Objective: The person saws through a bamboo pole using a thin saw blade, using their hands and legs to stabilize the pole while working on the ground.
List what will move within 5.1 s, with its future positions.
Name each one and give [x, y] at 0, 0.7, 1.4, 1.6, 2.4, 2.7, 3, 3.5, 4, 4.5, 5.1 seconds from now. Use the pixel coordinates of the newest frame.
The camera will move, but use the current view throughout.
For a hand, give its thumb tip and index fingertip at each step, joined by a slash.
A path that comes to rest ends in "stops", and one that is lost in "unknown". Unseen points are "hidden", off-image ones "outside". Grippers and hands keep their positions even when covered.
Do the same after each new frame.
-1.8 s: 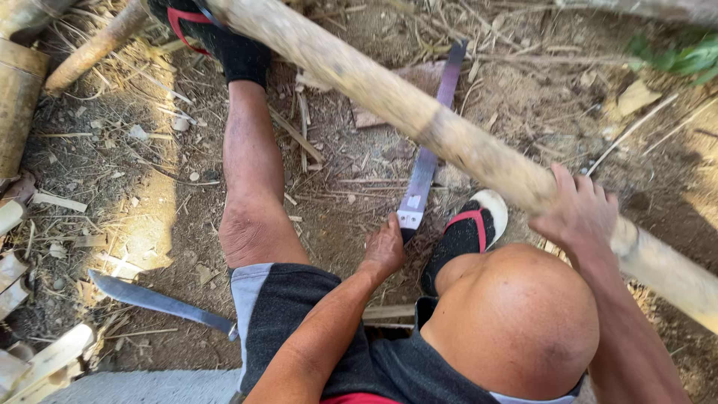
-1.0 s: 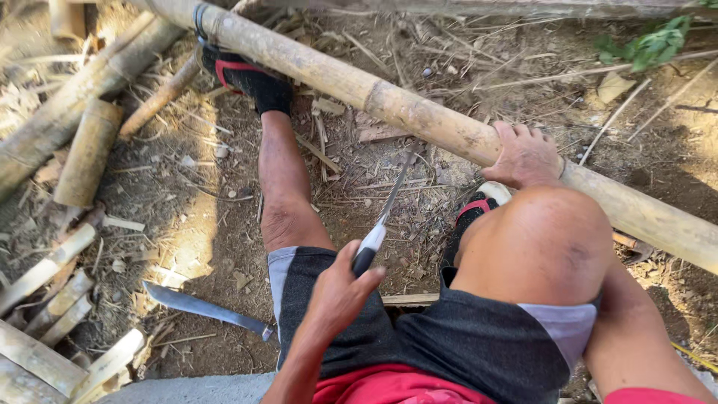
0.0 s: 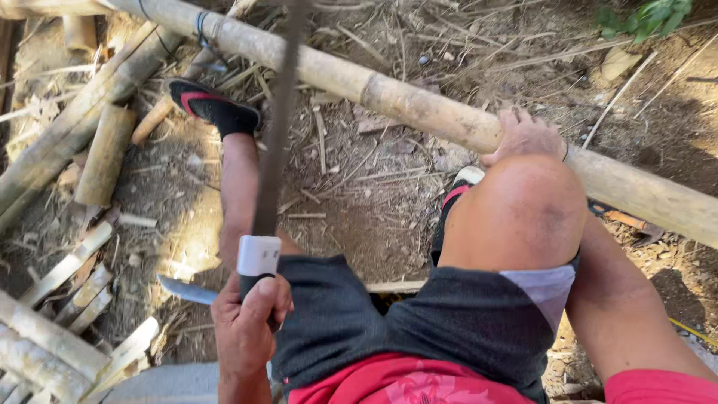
hand saw with black and white handle: [275, 151] [161, 242] [401, 140] [401, 107] [404, 114] [403, 123] [397, 120] [390, 137] [377, 175] [385, 154] [394, 117]
left hand: [266, 278]/[278, 282] [214, 381]/[224, 361] [372, 224]/[371, 203] [374, 188]/[374, 173] [374, 191]/[381, 194] [383, 188]/[380, 182] [375, 184]/[380, 178] [367, 190]/[367, 184] [352, 233]/[351, 220] [363, 209]/[359, 198] [373, 174]/[371, 164]
right hand: [486, 163]/[504, 115] [493, 147]/[505, 116] [486, 162]/[505, 110] [490, 160]/[504, 109] [487, 154]/[501, 105] [422, 93]/[442, 86] [422, 90]/[444, 103] stops

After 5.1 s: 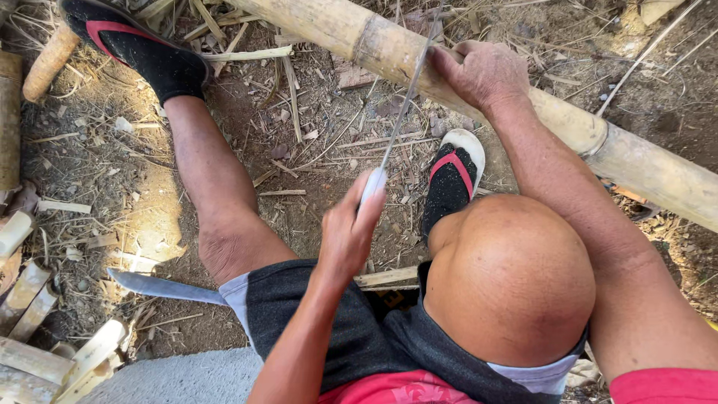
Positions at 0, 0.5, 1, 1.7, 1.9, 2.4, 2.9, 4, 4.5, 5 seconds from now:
hand saw with black and white handle: [404, 107] [420, 67] [418, 55] [389, 143] [376, 190] [426, 55] [377, 180] [395, 140] [426, 62] [367, 211]
left hand: [378, 190]/[371, 166] [393, 149]/[385, 131] [393, 136]/[392, 114] [364, 227]/[356, 204] [348, 273]/[344, 246] [407, 132]/[400, 116] [353, 258]/[345, 229] [367, 233]/[357, 204] [403, 136]/[395, 116] [340, 302]/[333, 268]
right hand: [432, 51]/[458, 64] [435, 51]/[456, 63] [440, 48]/[458, 59] [434, 48]/[459, 63] [433, 50]/[457, 63] [438, 43]/[460, 58] [436, 48]/[459, 55] [456, 120]/[482, 55] stops

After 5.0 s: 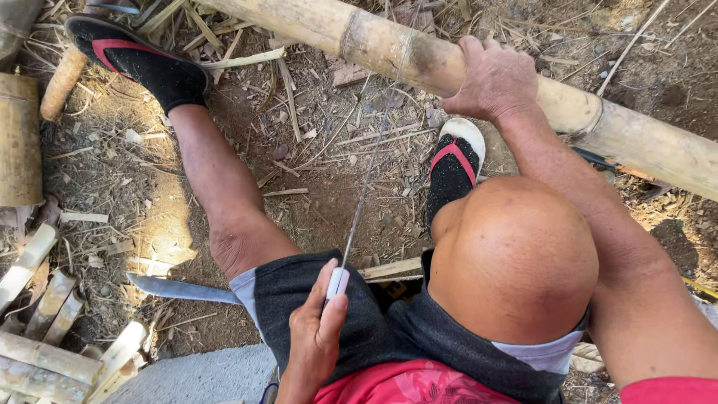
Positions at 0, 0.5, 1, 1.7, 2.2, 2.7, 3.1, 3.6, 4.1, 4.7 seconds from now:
hand saw with black and white handle: [361, 204] [401, 72] [390, 101] [374, 146] [381, 138] [397, 10] [399, 16] [368, 151] [405, 28] [395, 83]
long bamboo pole: [421, 59] [424, 60] [422, 55] [422, 54] [424, 60] [421, 61] [438, 56] [423, 58] [427, 57] [422, 62]
left hand: [338, 293]/[332, 261] [381, 153]/[370, 132] [367, 181]/[355, 157] [353, 230]/[343, 203] [357, 233]/[343, 204] [380, 120]/[373, 101] [384, 123]/[374, 99] [344, 254]/[336, 224] [390, 112]/[380, 88] [377, 158]/[364, 135]
right hand: [444, 106]/[467, 45] [448, 106]/[468, 47] [446, 102]/[467, 39] [448, 103]/[467, 43] [442, 108]/[469, 49] [438, 112]/[463, 34] [476, 115]/[502, 44] [476, 114]/[498, 47] [482, 116]/[505, 51] [476, 118]/[500, 63]

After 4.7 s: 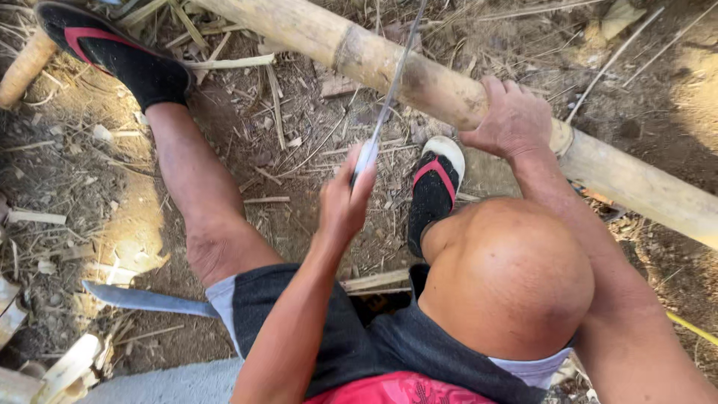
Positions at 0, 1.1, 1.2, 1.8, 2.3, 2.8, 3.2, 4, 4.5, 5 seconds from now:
hand saw with black and white handle: [389, 98] [386, 108] [364, 168] [409, 63] [379, 132] [366, 164] [390, 67] [380, 86] [392, 75] [342, 205]
long bamboo pole: [414, 80] [415, 79] [414, 76] [421, 79] [415, 74] [411, 75] [411, 75] [412, 72] [417, 61] [412, 70]
left hand: [369, 169]/[356, 145] [362, 200]/[345, 172] [336, 266]/[324, 232] [389, 145]/[375, 119] [354, 217]/[342, 184] [341, 257]/[331, 227] [365, 162]/[361, 153] [368, 168]/[352, 151] [365, 154]/[351, 137] [317, 289]/[309, 260]
right hand: [463, 136]/[487, 86] [465, 137]/[487, 85] [464, 133]/[486, 81] [470, 139]/[493, 85] [464, 134]/[489, 84] [465, 134]/[486, 80] [465, 136]/[490, 82] [470, 131]/[487, 70] [461, 133]/[486, 73] [467, 133]/[484, 77]

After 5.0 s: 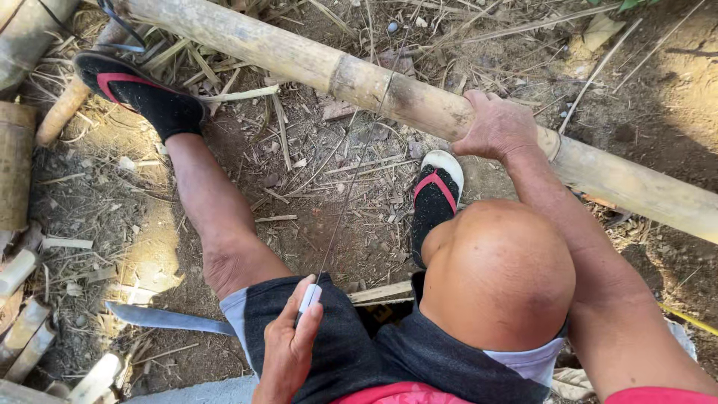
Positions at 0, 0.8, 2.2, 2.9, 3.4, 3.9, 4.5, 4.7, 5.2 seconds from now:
hand saw with black and white handle: [340, 221] [370, 113] [372, 162] [408, 3] [364, 191] [416, 11] [420, 5] [403, 70] [408, 47]
long bamboo pole: [403, 98] [412, 49] [426, 40] [427, 26] [426, 35] [423, 38] stops
left hand: [317, 300]/[311, 273] [346, 200]/[357, 208] [355, 248]/[345, 219] [397, 70]/[392, 59] [350, 268]/[338, 239] [412, 82]/[389, 55] [410, 79]/[394, 65] [390, 149]/[380, 128] [396, 117]/[384, 99]
right hand: [457, 152]/[469, 100] [490, 107]/[499, 47] [440, 79]/[454, 25] [441, 71]/[454, 14] [439, 72]/[454, 22] [442, 71]/[452, 20] [439, 78]/[453, 18] [439, 77]/[451, 23] [441, 78]/[454, 25]

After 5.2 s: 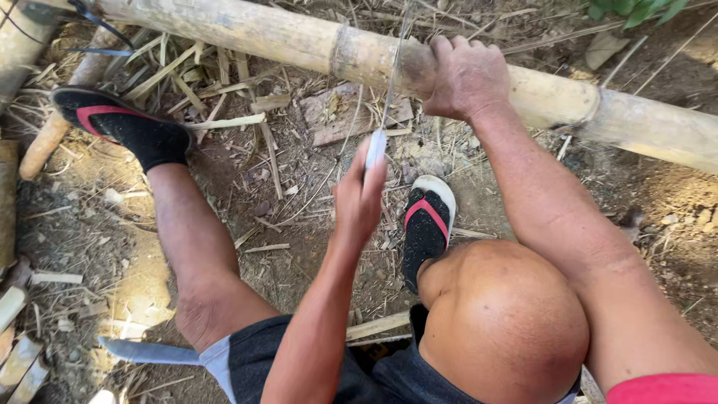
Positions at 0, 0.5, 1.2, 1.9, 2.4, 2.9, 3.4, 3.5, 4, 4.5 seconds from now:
hand saw with black and white handle: [392, 84] [368, 205] [392, 81] [393, 97] [367, 211] [394, 72] [376, 209] [387, 119] [374, 227] [395, 72]
long bamboo pole: [412, 67] [415, 66] [411, 76] stops
left hand: [381, 161]/[369, 136] [356, 290]/[347, 257] [375, 170]/[377, 160] [389, 176]/[373, 152] [355, 309]/[344, 274] [392, 144]/[382, 123] [371, 293]/[353, 260] [384, 209]/[369, 184] [370, 321]/[352, 286] [395, 151]/[383, 131]
right hand: [431, 106]/[443, 49] [432, 99]/[444, 45] [437, 109]/[445, 65] [426, 116]/[432, 58] [425, 115]/[431, 64] [428, 121]/[435, 61] [431, 110]/[437, 68] [429, 115]/[437, 68] [428, 118]/[437, 74] [430, 117]/[434, 64]

